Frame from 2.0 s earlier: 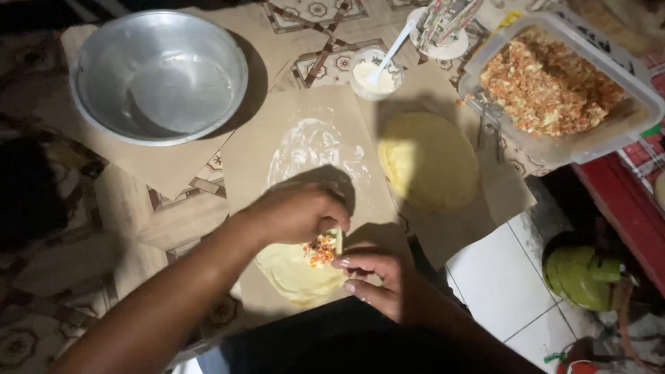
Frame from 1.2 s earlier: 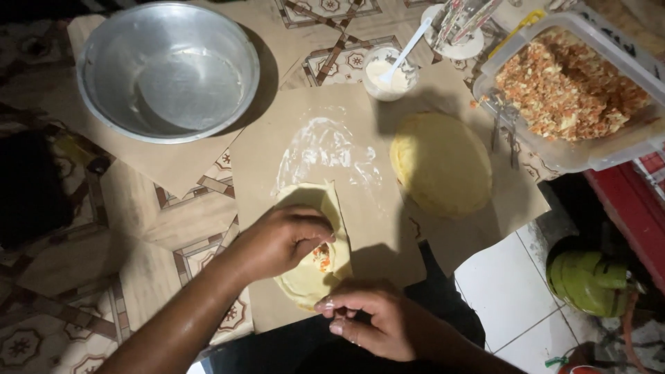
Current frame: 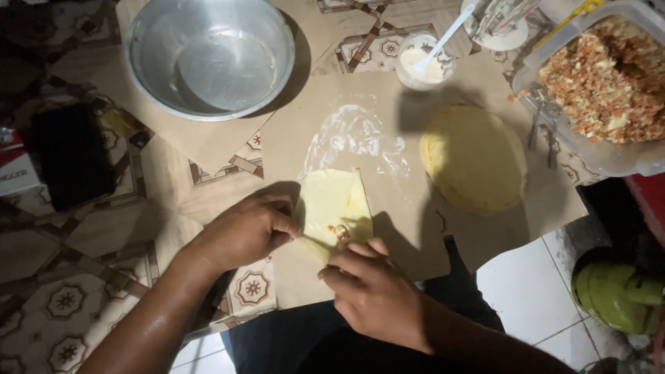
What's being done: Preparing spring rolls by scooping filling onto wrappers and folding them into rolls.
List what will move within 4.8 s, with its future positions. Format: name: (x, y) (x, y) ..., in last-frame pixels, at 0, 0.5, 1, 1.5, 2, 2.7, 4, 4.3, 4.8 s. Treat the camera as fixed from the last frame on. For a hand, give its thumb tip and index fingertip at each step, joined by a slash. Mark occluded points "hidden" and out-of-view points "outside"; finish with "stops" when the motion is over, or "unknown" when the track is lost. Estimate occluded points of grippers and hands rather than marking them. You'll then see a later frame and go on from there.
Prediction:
thin yellow wrapper with filling (spring roll): (334, 215) (355, 235) (357, 235) (356, 230) (348, 232) stops
white plastic spoon: (442, 42) (442, 42) (442, 42) (442, 42) (442, 42) (442, 42) (442, 42) (442, 42) (457, 18)
left hand: (295, 236)/(303, 240) (336, 210)/(363, 214) (350, 200)/(382, 205) (321, 223)/(328, 211) (285, 147)/(292, 138) (297, 178)/(312, 170) (277, 167)/(293, 144) (270, 161)/(289, 136) (269, 165)/(288, 138)
right hand: (335, 283)/(325, 279) (366, 307)/(347, 275) (387, 291)/(377, 269) (390, 210)/(382, 209) (325, 180)/(331, 176) (413, 103)/(406, 82) (390, 158)/(365, 156) (376, 168)/(350, 172) (419, 65)/(417, 60)

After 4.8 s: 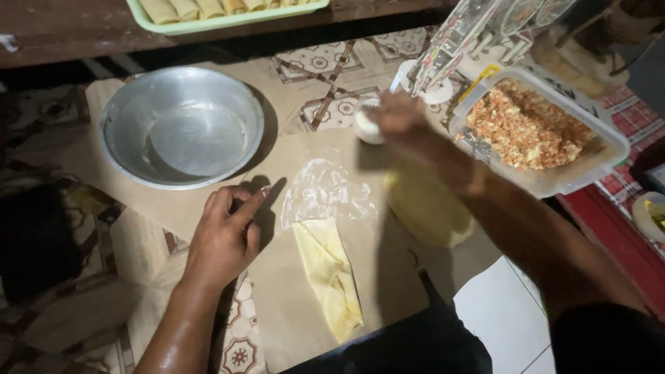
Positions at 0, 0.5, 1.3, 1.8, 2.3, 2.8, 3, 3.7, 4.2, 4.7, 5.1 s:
thin yellow wrapper with filling (spring roll): (328, 277) (328, 277) (328, 277) (328, 277) (328, 277) (328, 277) (332, 270) (330, 261) (327, 263) (322, 250) (326, 247)
white plastic spoon: (397, 82) (378, 95) (380, 102) stops
left hand: (249, 221)/(266, 194) (254, 224)/(267, 198) (252, 220)/(265, 200) (252, 223)/(266, 200) (250, 220)/(264, 199) (304, 294)/(306, 279) (348, 331)/(346, 327) (326, 280)/(332, 277) (340, 290)/(326, 268) (339, 270)/(317, 266) (339, 276)/(338, 266)
right hand: (372, 120)/(370, 116) (379, 130)/(370, 125) (333, 218)/(314, 226) (322, 202)/(295, 218) (341, 202)/(317, 202) (382, 257)/(370, 262) (366, 314)/(375, 311) (370, 265)/(365, 270) (352, 281)/(358, 263) (349, 266)/(347, 247) (344, 271)/(340, 265)

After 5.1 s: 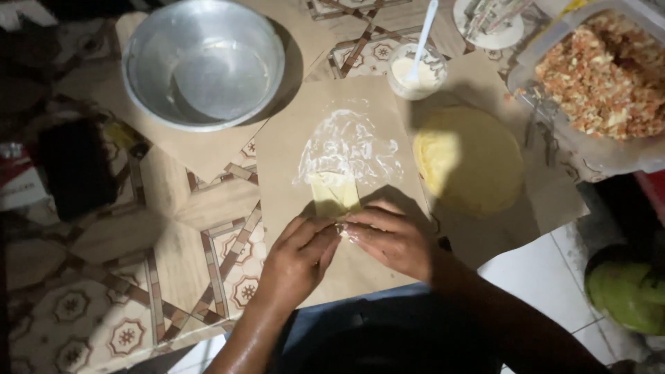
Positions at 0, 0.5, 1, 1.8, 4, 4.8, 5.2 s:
thin yellow wrapper with filling (spring roll): (337, 206) (335, 202) (347, 209) (334, 189) outside outside outside
left hand: (340, 237)/(340, 227) (346, 243)/(345, 223) (341, 217)/(340, 194) (328, 199)/(328, 173) unknown
right hand: (346, 233)/(342, 227) (353, 227)/(346, 221) (348, 219)/(345, 201) (333, 201)/(328, 186) outside outside outside

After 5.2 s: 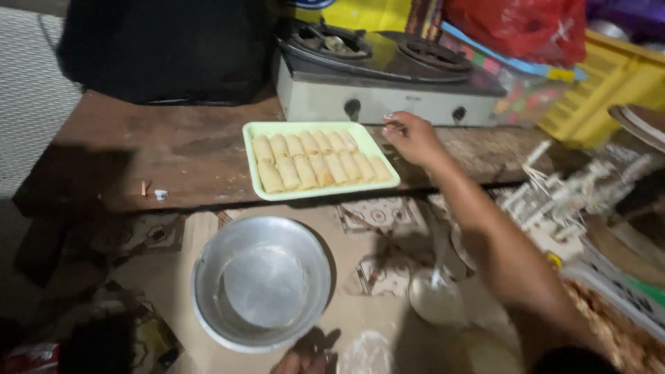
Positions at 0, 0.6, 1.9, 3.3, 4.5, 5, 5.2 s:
left hand: (329, 345)/(329, 341) outside outside outside outside/(561, 364) (484, 360)/(489, 356) (512, 349)/(518, 352)
right hand: (385, 130)/(385, 120) outside outside outside outside/(528, 371) outside outside

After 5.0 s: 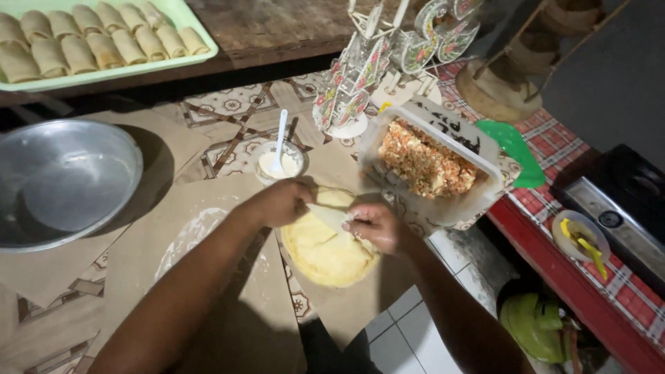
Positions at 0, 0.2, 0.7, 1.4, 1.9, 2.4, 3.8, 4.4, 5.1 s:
thin round pale yellow wrapper: (332, 218) (336, 216) (352, 230) (372, 231) (333, 277) (179, 272) (210, 330) stops
left hand: (308, 211)/(315, 207) (327, 194)/(334, 196) (370, 220)/(378, 223) (369, 225)/(373, 215) (318, 269)/(327, 233) (142, 236)/(151, 232) (169, 311)/(162, 291) (171, 322)/(157, 279) (151, 319)/(139, 285)
right hand: (342, 227)/(342, 223) (337, 242)/(340, 231) (378, 194)/(374, 175) (391, 235)/(384, 200) (373, 223)/(359, 228) (209, 244)/(198, 249) (259, 346)/(254, 332) (267, 337)/(262, 331) (263, 340)/(259, 331)

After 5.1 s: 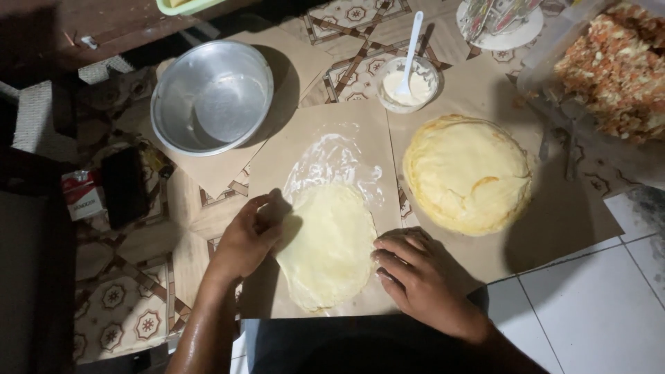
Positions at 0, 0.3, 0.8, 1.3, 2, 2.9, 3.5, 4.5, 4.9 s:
metal spoon: (544, 137) hidden hidden hidden (555, 119) (533, 76) (544, 74) (544, 61) (523, 52)
metal spoon: (568, 152) hidden hidden hidden (607, 119) (546, 92) (536, 106) (578, 83) (576, 93)
left hand: (283, 227)/(274, 196) (272, 219)/(269, 205) (289, 200)/(283, 193) (292, 197)/(287, 181) (538, 129)/(543, 129) (500, 91)/(502, 87) (530, 82)/(529, 83) (521, 70)/(524, 65) (462, 91)/(475, 75)
right hand: (377, 269)/(373, 259) (377, 271)/(372, 252) (379, 270)/(375, 257) (442, 253)/(438, 239) (581, 144)/(595, 115) (543, 127)/(539, 115) (534, 126)/(528, 120) (553, 128)/(561, 105) (575, 101)/(577, 111)

